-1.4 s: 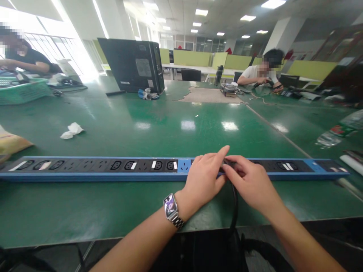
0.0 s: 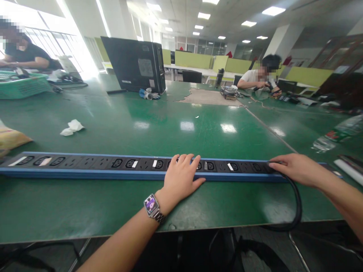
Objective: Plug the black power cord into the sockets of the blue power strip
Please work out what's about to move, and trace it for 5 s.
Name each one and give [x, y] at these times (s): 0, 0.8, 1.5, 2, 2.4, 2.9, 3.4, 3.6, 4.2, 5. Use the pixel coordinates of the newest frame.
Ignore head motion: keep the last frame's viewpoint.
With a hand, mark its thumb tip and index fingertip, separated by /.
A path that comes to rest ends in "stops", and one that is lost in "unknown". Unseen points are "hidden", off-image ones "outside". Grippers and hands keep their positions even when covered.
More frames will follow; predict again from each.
black power cord with plug: [297, 196] [128, 197] [139, 196] [126, 195] [125, 198] [168, 192] [186, 192] [222, 180] [240, 193] [276, 193]
left hand: [204, 179]/[201, 158] [148, 169]/[145, 158] [149, 168]/[148, 157] [144, 167]/[142, 156] [145, 170]/[146, 158] [173, 169]/[174, 157] [187, 168]/[190, 157] [210, 180]/[217, 154] [192, 181]/[193, 162] [193, 181]/[194, 161]
right hand: [268, 165]/[269, 167] [229, 167]/[228, 163] [230, 166]/[228, 163] [230, 166]/[228, 163] [230, 167]/[228, 163] [230, 166]/[228, 163] [231, 164]/[229, 162] [220, 175]/[219, 164] [223, 163]/[224, 166] unknown

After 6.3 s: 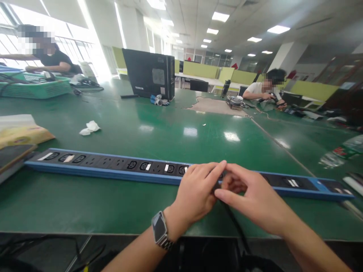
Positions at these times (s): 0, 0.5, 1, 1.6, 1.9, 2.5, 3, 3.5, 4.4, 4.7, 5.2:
black power cord with plug: [230, 212] [152, 195] [145, 192] [197, 195] [235, 192] [246, 206] [316, 206] [311, 211] [143, 194] [147, 198] [191, 197]
left hand: [218, 186]/[224, 162] [163, 170]/[161, 159] [161, 163]/[160, 152] [198, 170]/[199, 160] [227, 196]/[235, 175] [203, 182]/[201, 164] [203, 181]/[201, 164] [203, 181]/[201, 164] [151, 168]/[153, 155] [154, 171]/[161, 161] [192, 170]/[200, 162]
right hand: [226, 186]/[221, 172] [241, 178]/[240, 175] [241, 177]/[240, 175] [244, 176]/[242, 174] [230, 191]/[227, 181] [231, 172]/[234, 175] [274, 165]/[277, 162] [278, 179]/[279, 179] [232, 172]/[233, 170] [234, 176]/[232, 173] [235, 175]/[232, 172]

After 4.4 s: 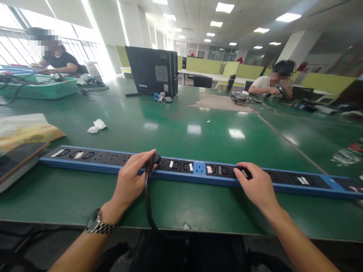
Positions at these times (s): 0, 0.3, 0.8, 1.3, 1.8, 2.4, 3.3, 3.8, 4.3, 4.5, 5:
black power cord with plug: [147, 190] [152, 194] [194, 193] [214, 190] [261, 201] [254, 200] [321, 207] [239, 202] [152, 193] [151, 190] [202, 193]
left hand: [155, 165]/[156, 151] [158, 167]/[165, 158] [196, 166]/[203, 159] [210, 161]/[218, 151] [208, 168]/[209, 161] [209, 169]/[209, 164] [209, 169]/[210, 163] [226, 180]/[236, 165] [169, 167]/[169, 157] [165, 162]/[165, 151] [202, 170]/[205, 161]
right hand: [237, 169]/[237, 167] [238, 173]/[237, 170] [239, 172]/[237, 169] [247, 164]/[242, 161] [242, 168]/[239, 173] [241, 169]/[242, 173] [289, 177]/[285, 172] [235, 177]/[230, 169] [239, 173]/[238, 171] [240, 173]/[238, 170] [242, 171]/[239, 170]

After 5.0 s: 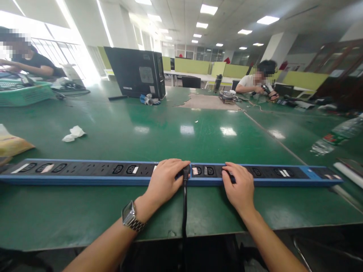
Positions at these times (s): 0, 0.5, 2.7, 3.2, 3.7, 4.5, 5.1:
black power cord with plug: [185, 198] [241, 199] [132, 196] [134, 204] [127, 200] [121, 209] [124, 210]
left hand: [185, 174]/[189, 164] [194, 180]/[192, 161] [147, 170]/[142, 161] [147, 171]/[143, 161] [142, 171]/[137, 160] [145, 174]/[143, 162] [146, 175]/[144, 163]

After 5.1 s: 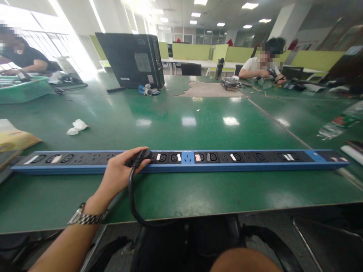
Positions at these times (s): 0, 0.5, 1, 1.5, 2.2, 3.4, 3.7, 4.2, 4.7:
black power cord with plug: [131, 193] [131, 192] [125, 187] [136, 187] [187, 185] [239, 182] [237, 182] [274, 177] [300, 181]
left hand: [149, 161]/[147, 150] [149, 160]/[146, 150] [144, 159]/[140, 149] [150, 160]/[146, 149] [191, 158]/[189, 149] [210, 168]/[211, 156] stops

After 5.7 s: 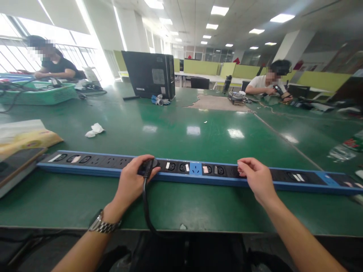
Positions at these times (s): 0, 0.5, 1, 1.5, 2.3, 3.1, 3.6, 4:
black power cord with plug: [145, 196] [157, 190] [197, 195] [240, 194] [308, 195] [273, 202] [147, 192] [150, 192]
left hand: [158, 166]/[153, 156] [173, 165]/[171, 153] [198, 170]/[199, 158] [208, 175]/[204, 156] [205, 180]/[202, 161] [221, 184]/[221, 159] [161, 167]/[159, 158] [162, 166]/[160, 158]
right hand: [236, 161]/[236, 163] [234, 163]/[233, 166] [231, 161]/[230, 164] [227, 159]/[223, 161] [272, 152]/[268, 153] [252, 165]/[250, 159] [233, 173]/[230, 170] [231, 175]/[227, 174]

